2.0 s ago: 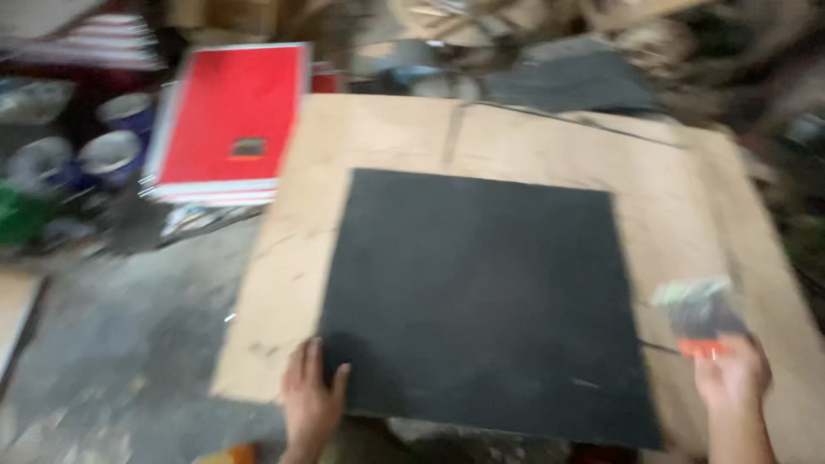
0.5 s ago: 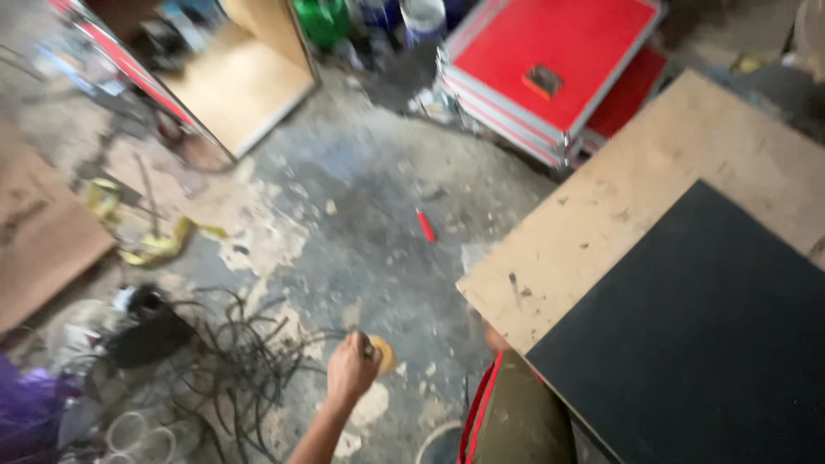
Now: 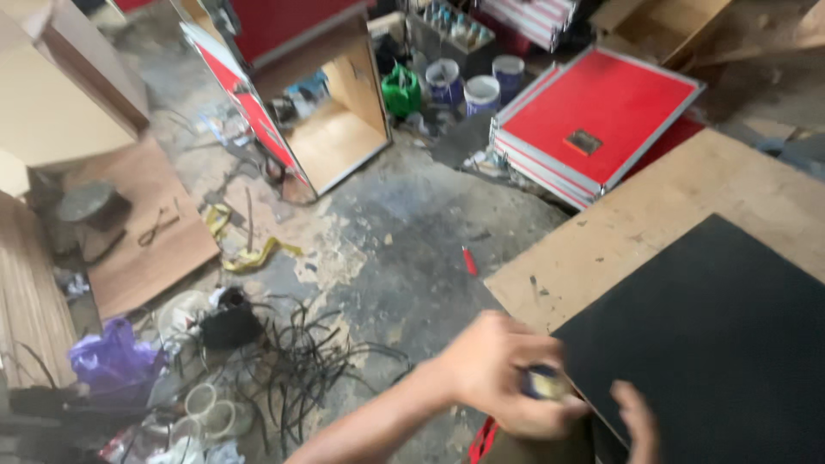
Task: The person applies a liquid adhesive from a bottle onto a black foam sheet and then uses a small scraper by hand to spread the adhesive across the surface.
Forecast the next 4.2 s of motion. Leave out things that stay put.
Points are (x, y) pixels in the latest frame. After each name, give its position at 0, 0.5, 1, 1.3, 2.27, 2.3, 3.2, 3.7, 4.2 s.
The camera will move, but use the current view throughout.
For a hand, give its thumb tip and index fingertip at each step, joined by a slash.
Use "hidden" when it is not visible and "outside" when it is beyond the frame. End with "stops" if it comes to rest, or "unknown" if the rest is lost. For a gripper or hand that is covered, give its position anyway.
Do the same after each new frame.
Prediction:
plastic bottle of yellow adhesive: (544, 397) outside outside outside outside outside outside outside outside
left hand: (575, 412)/(560, 380) (726, 425)/(720, 384) outside/(683, 429) outside/(682, 447) outside/(685, 448) outside/(686, 448) outside/(680, 448) outside/(671, 449) (650, 461)/(664, 436)

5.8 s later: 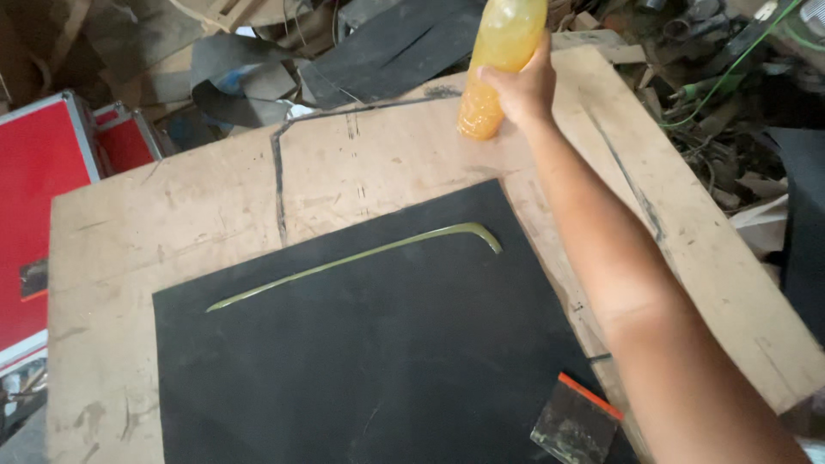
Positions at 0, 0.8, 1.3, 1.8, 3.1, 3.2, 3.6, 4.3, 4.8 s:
small scraper with orange grip: (576, 421) (576, 421) (566, 412) (468, 222) (493, 180) (493, 181) (493, 184) (483, 214) (496, 244)
plastic bottle of yellow adhesive: (503, 54) (474, 107) stops
right hand: (480, 70)/(526, 33) (531, 282)/(545, 274) (573, 439)/(589, 369) (489, 216)/(468, 216) (515, 163)/(498, 170) (506, 170)/(490, 171) (526, 171)/(506, 176) (519, 210)/(495, 215) (533, 243)/(496, 239)

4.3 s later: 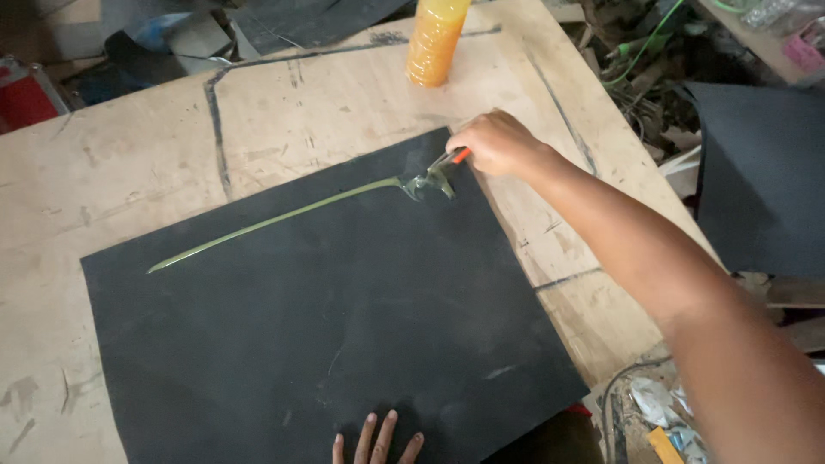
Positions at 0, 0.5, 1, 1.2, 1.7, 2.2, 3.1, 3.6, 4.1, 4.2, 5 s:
small scraper with orange grip: (446, 161) (460, 192) (532, 320) (544, 350) (488, 245) (505, 276) (594, 439) (543, 311) (523, 299) (530, 315) (607, 412)
left hand: (427, 450)/(422, 430) outside/(426, 426) stops
right hand: (480, 157)/(457, 164) (494, 189)/(459, 187) (567, 315)/(527, 311) (579, 353)/(539, 341) (523, 238)/(483, 233) (537, 268)/(504, 268) (632, 429)/(591, 418) (575, 313)/(541, 300) (552, 292)/(518, 286) (565, 315)/(530, 306) (629, 425)/(611, 405)

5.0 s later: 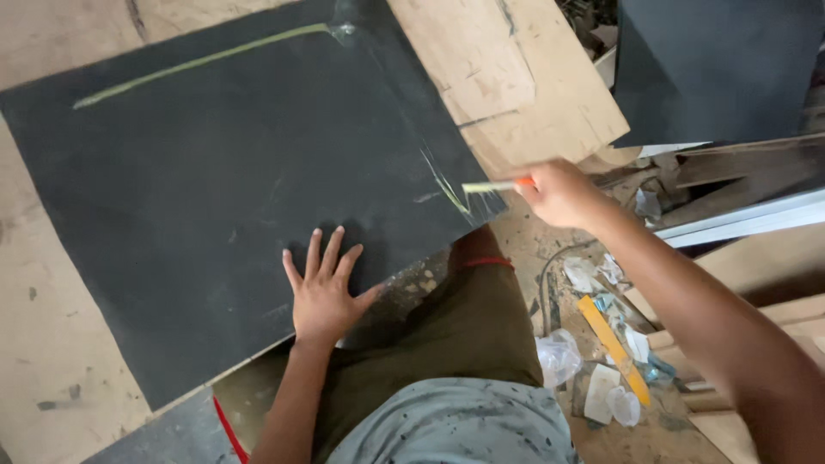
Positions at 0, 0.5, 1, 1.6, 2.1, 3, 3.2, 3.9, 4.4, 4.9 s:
small scraper with orange grip: (496, 186) (362, 15) (318, 9) outside outside outside outside outside outside (296, 12)
left hand: (380, 292)/(359, 252) (380, 292)/(359, 252) (391, 301)/(369, 262) (396, 285)/(369, 258) (374, 267)/(368, 255) (379, 267)/(368, 253) (375, 267)/(369, 255) (368, 264)/(365, 256) (369, 263)/(367, 256) (379, 266)/(373, 255)
right hand: (516, 200)/(506, 195) (389, 22)/(366, 7) (328, 29)/(338, 34) (351, 1)/outside (376, 12)/(375, 13) outside outside outside (271, 24)/(267, 9) (315, 30)/(313, 26)

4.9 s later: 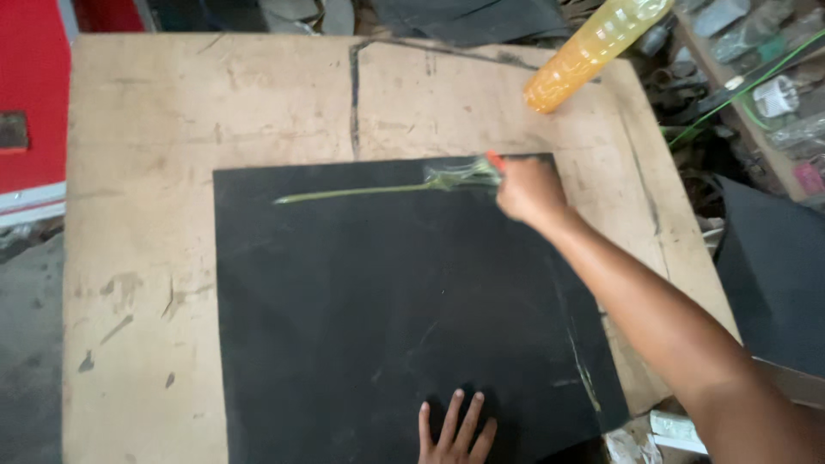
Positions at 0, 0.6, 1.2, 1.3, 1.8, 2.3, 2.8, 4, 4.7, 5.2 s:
small scraper with orange grip: (492, 168) (380, 166) (324, 157) (286, 160) (348, 161) (237, 155) (251, 148) (221, 263) (225, 369) (233, 375)
left hand: (501, 439)/(494, 423) (498, 440)/(492, 425) (493, 432)/(494, 426) (495, 449)/(497, 431) (335, 399)/(289, 361) (333, 401)/(290, 362) (335, 401)/(291, 360) (329, 404)/(290, 364) outside outside
right hand: (505, 189)/(501, 182) (404, 184)/(392, 169) (327, 166)/(336, 166) (293, 162)/(303, 165) (353, 182)/(365, 182) (252, 161)/(256, 161) (267, 175)/(271, 181) (251, 256)/(257, 268) (255, 361)/(227, 355) (260, 385)/(250, 377)

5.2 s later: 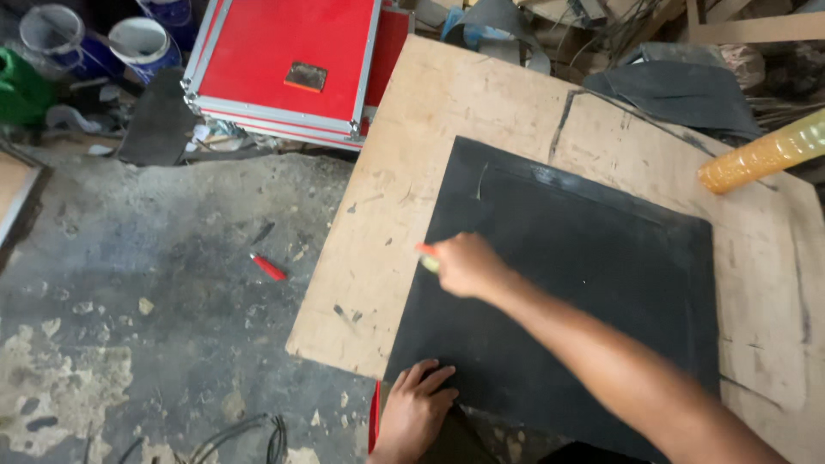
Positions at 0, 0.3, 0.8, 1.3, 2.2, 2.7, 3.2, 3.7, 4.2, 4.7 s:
small scraper with orange grip: (428, 256) (410, 346) (391, 372) (453, 268) (475, 202) (428, 388) (518, 218) (518, 181) (477, 371) (499, 338)
left hand: (449, 403)/(451, 395) (447, 401)/(451, 400) (447, 411)/(443, 423) (412, 429)/(405, 411) (404, 388)/(396, 369) (401, 386)/(394, 371) stops
right hand: (444, 270)/(433, 266) (426, 344)/(408, 340) (413, 374)/(412, 376) (464, 278)/(482, 290) (489, 210)/(472, 200) (457, 389)/(431, 377) (527, 231)/(529, 226) (534, 189)/(518, 179) (500, 382)/(479, 363) (514, 340)/(534, 371)

